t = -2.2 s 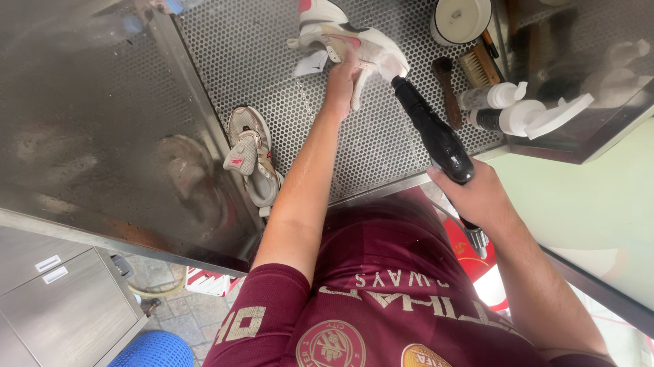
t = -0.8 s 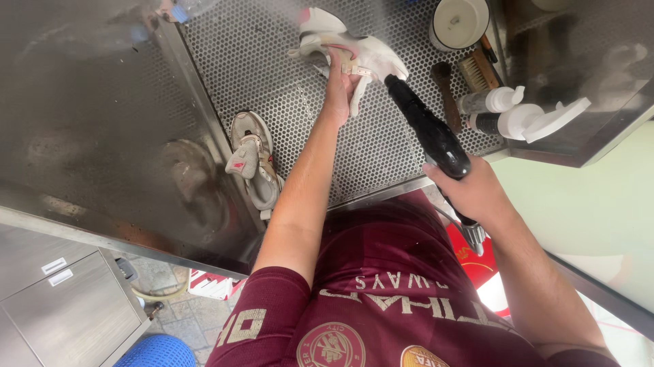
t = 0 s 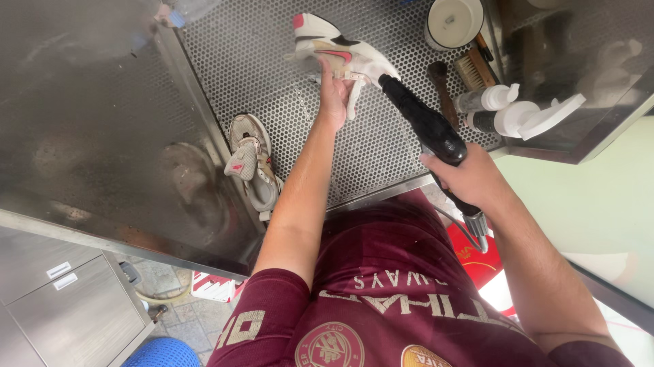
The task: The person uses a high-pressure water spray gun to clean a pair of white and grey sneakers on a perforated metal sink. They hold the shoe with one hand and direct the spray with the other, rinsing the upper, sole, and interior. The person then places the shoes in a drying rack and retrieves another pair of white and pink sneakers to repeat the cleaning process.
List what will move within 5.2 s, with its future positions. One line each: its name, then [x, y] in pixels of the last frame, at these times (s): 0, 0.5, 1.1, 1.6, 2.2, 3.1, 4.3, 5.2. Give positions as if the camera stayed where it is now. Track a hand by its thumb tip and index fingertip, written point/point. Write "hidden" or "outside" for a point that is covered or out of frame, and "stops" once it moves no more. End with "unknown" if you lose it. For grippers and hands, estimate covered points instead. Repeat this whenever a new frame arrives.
white and beige sneaker with pink accents: [344, 54] [344, 55] [345, 61] [352, 69] [339, 71] [316, 84] [328, 89] [330, 86]
black high-pressure spray gun: [435, 131] [430, 128] [449, 148] [459, 180] [458, 195] [441, 182] stops
left hand: [319, 60]/[361, 62] [316, 62]/[360, 64] [357, 68]/[352, 59] [338, 83]/[340, 66] [325, 109]/[338, 94] [337, 118]/[332, 113] [325, 87]/[337, 94] [327, 89]/[333, 90]
right hand: [424, 161]/[441, 175] [421, 160]/[435, 172] [443, 180]/[445, 175] [452, 212]/[456, 209] [450, 224]/[451, 220] [433, 212]/[437, 210] [432, 210]/[438, 216] [430, 210]/[438, 217]

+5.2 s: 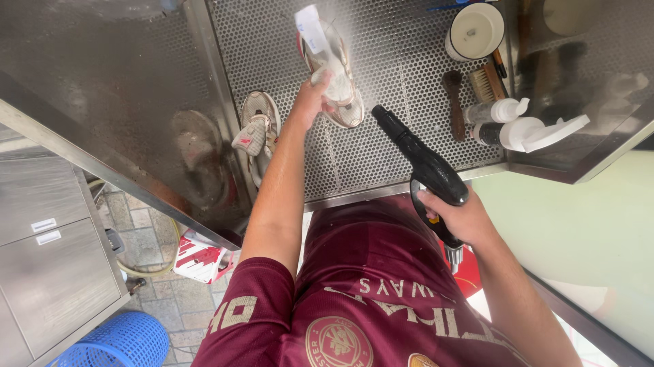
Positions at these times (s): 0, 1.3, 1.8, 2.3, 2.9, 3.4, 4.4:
white and beige sneaker with pink accents: [332, 71] [326, 83] [332, 90] [328, 89] [317, 89] [317, 89] [360, 97]
left hand: [328, 73]/[334, 76] [350, 62]/[337, 75] [348, 57]/[346, 74] [344, 58]/[343, 75] [318, 49]/[327, 70] [339, 77]/[332, 66] [350, 92]/[338, 60]

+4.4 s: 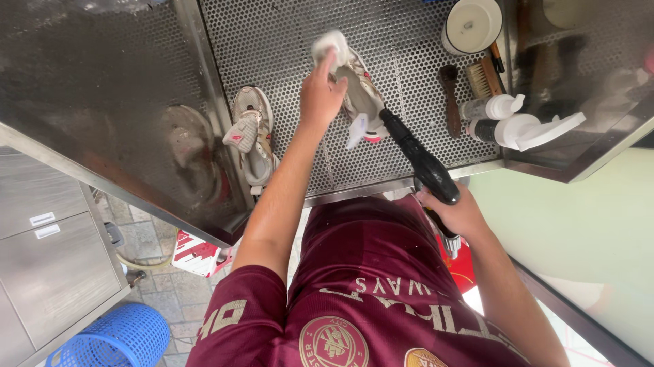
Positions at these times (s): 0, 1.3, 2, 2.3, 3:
white and beige sneaker with pink accents: [355, 90] [335, 40] [328, 54] [333, 104] [339, 109]
black high-pressure spray gun: [429, 168] [417, 155] [435, 146] [419, 144] [384, 124]
left hand: [345, 85]/[332, 52] [336, 37]/[322, 12] [305, 57]/[277, 40] [309, 91]/[287, 76] [339, 136]/[330, 83]
right hand: [420, 197]/[424, 195] [410, 183]/[416, 180] [425, 177]/[429, 172] [417, 172]/[422, 172] [382, 148]/[385, 148]

